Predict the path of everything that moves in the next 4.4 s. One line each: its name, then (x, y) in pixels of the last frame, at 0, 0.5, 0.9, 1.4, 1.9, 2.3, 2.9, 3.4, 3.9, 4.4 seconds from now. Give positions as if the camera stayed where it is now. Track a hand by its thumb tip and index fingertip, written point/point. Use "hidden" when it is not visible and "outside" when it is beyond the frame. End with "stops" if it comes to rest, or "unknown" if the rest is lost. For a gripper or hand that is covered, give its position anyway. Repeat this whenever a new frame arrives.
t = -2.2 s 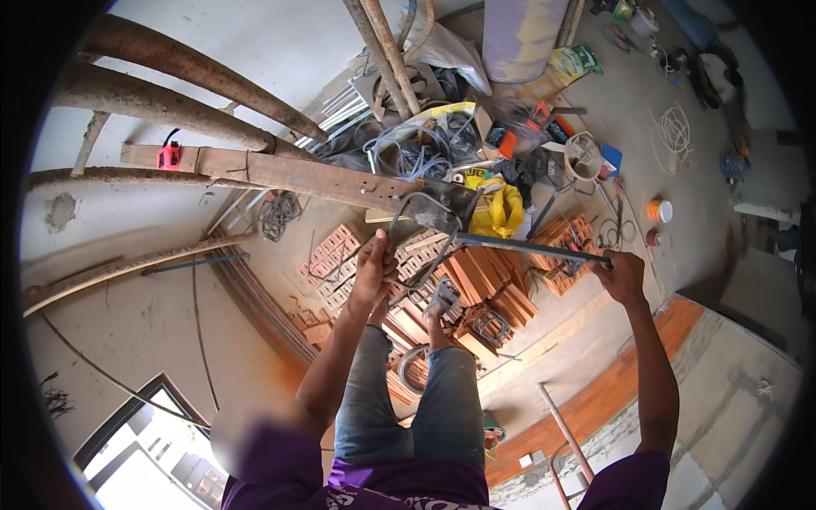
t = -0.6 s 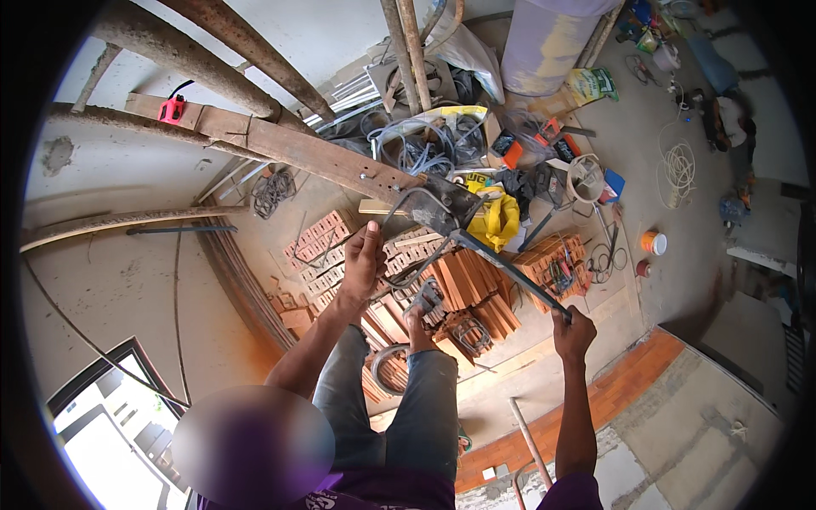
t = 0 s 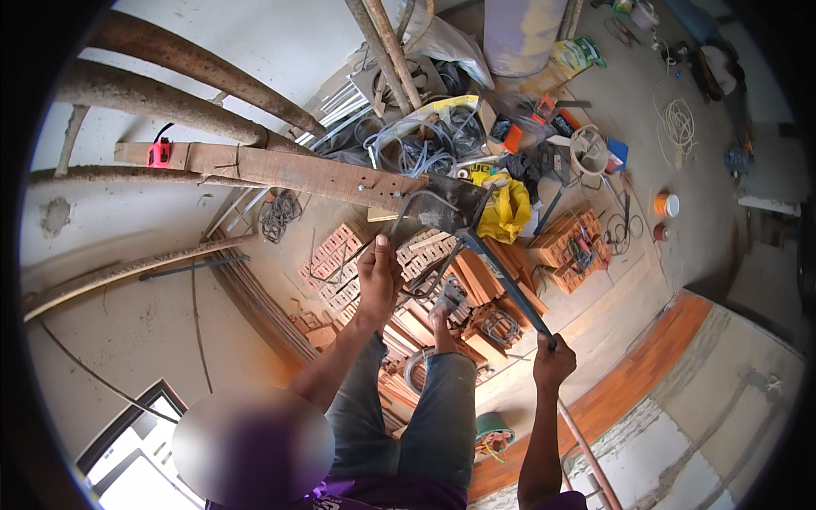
bent rectangular rebar stirrup: (425, 242) (430, 239) (432, 244) (427, 251) (444, 257) (445, 254) (415, 218) (418, 221) (419, 222) (408, 218)
blue rebar bending bar: (510, 287) (536, 285) (579, 276) (577, 237) (591, 210) (577, 177) (460, 112) (560, 157) (539, 231) (588, 241)
left hand: (379, 238)/(385, 261) (382, 233)/(391, 256) (379, 242)/(390, 260) (378, 277)/(399, 288) (412, 302)/(430, 299) (432, 301)/(432, 280) (430, 251)/(423, 238) (421, 248)/(423, 243) (339, 232)/(361, 226) (453, 271)/(450, 255)
right hand: (539, 332)/(548, 351) (573, 319)/(580, 335) (517, 321)/(519, 339) (464, 298)/(458, 287) (491, 293)/(486, 282) (500, 267)/(497, 262) (481, 201)/(489, 207) (507, 243)/(508, 254) (499, 302)/(504, 321) (531, 308)/(531, 323)

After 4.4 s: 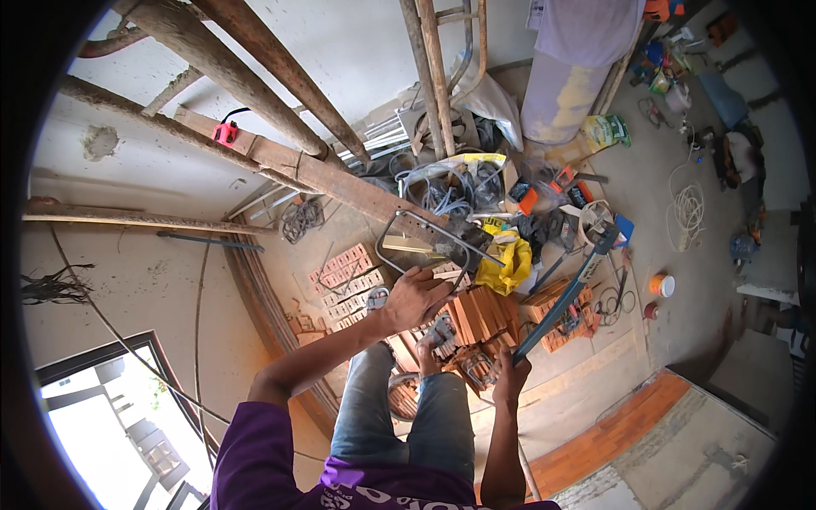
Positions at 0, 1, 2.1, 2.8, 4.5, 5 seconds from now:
blue rebar bending bar: (565, 298) (582, 281) (543, 188) (541, 189) (560, 240) (544, 224)
left hand: (449, 298)/(450, 285) (454, 300)/(452, 289) (438, 278)/(434, 258) (394, 235)/(407, 241) (397, 225)/(403, 241) (399, 224)/(405, 241)
right hand: (506, 344)/(504, 357) (526, 329)/(523, 347) (509, 260)/(512, 271) (510, 260)/(513, 269) (610, 237)/(624, 232) (588, 203)/(603, 191)

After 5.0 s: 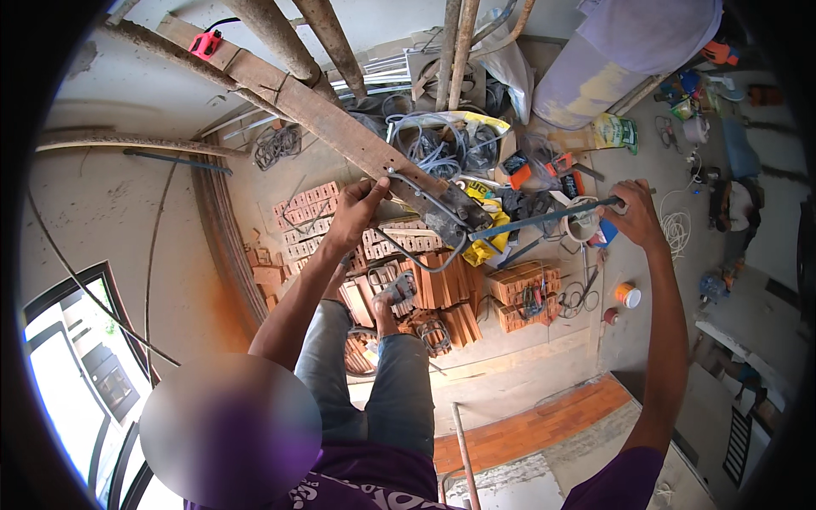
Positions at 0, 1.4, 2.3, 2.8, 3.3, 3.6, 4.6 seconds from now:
blue rebar bending bar: (546, 217) (530, 205) (530, 205) (534, 202) (539, 199) (538, 202) (544, 238)
right hand: (599, 211)/(618, 204) (576, 184)/(590, 153) (578, 186)/(597, 160) (585, 186)/(601, 157) (590, 183)/(605, 159) (587, 186)/(603, 162) (581, 239)/(596, 228)

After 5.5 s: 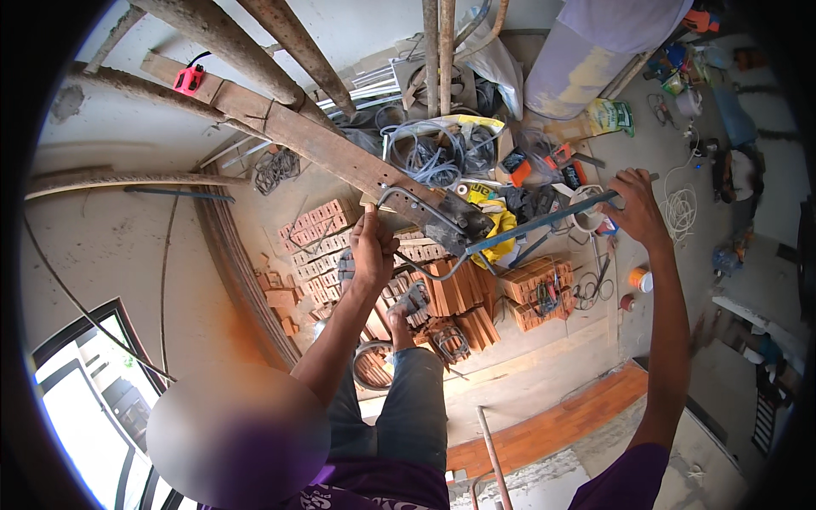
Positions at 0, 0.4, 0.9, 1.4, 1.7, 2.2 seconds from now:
blue rebar bending bar: (561, 213) (564, 222) (556, 249) (558, 244) (558, 250) (560, 255)
left hand: (367, 205)/(370, 231) (366, 203)/(370, 229) (367, 189)/(370, 211) (366, 205)/(382, 237) stops
right hand: (598, 210)/(614, 190) (600, 219)/(615, 198) (591, 253)/(608, 241) (593, 247)/(610, 232) (595, 252)/(610, 235) (597, 259)/(611, 240)

